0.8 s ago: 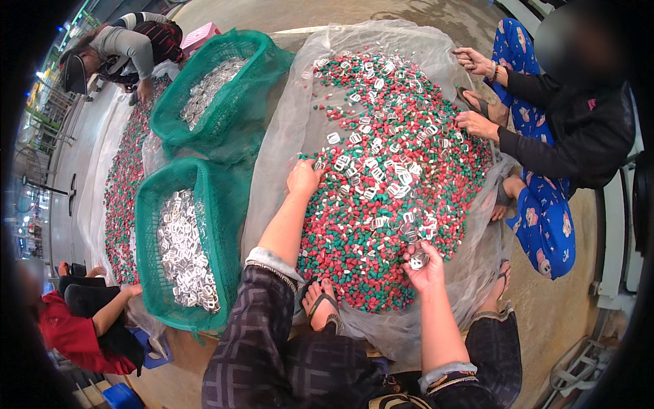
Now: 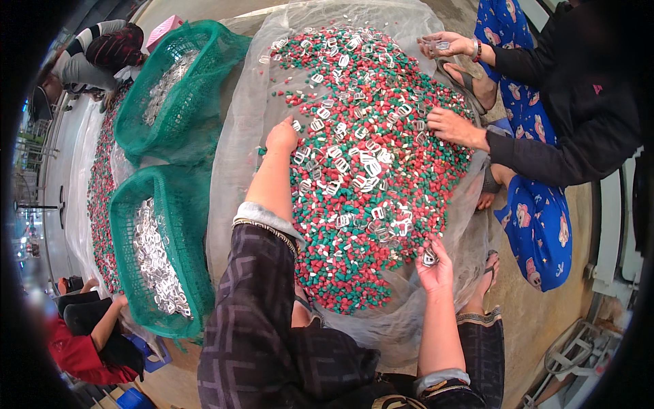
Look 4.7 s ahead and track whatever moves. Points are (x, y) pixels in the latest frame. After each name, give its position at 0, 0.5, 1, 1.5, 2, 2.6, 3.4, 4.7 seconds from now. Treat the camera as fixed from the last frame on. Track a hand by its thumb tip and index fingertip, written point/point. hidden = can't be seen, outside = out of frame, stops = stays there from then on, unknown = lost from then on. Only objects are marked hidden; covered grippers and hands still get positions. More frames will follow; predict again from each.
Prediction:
handful of silver metal buckles: (428, 258) (425, 258) (425, 258) (420, 253) (365, 249) (379, 244) (390, 237) (209, 226)
few silver metal buckles: (296, 126) (286, 120) (317, 125) (315, 130) (333, 229) hidden hidden hidden
left hand: (292, 130)/(288, 120) (285, 114)/(284, 111) (324, 136)/(311, 128) (308, 139)/(312, 141) (325, 238)/(325, 230) (289, 218)/(289, 216) (258, 181)/(263, 183) (192, 212)/(204, 212)
right hand: (434, 242)/(432, 234) (432, 243)/(430, 236) (433, 242)/(430, 236) (426, 236)/(422, 231) (352, 230)/(352, 231) (384, 217)/(374, 230) (402, 214)/(396, 231) (349, 226)/(344, 219)

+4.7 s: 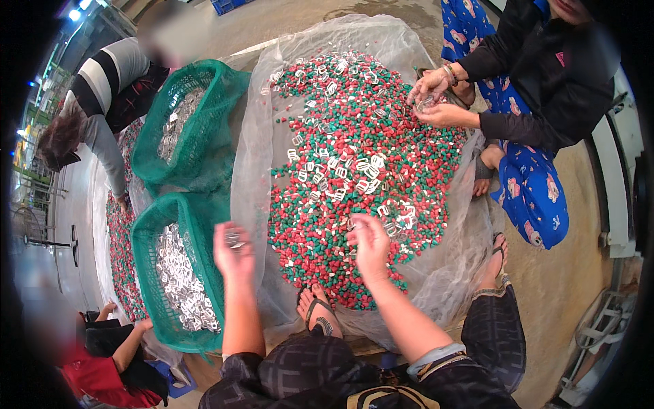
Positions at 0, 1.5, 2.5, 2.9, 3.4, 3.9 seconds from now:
small bunch of silver metal buckles: hidden (409, 223) (395, 229) (407, 231) (387, 225) (391, 234)
left hand: (218, 227)/(228, 227) (381, 190)/(381, 163) (361, 229)/(360, 212) (360, 220)/(356, 216) (351, 218)/(348, 210) (371, 221)/(369, 215)
right hand: (358, 223)/(354, 217) (403, 226)/(409, 218) (389, 231)/(396, 225) (410, 223)/(412, 227) (384, 224)/(385, 220) (406, 209)/(385, 220)

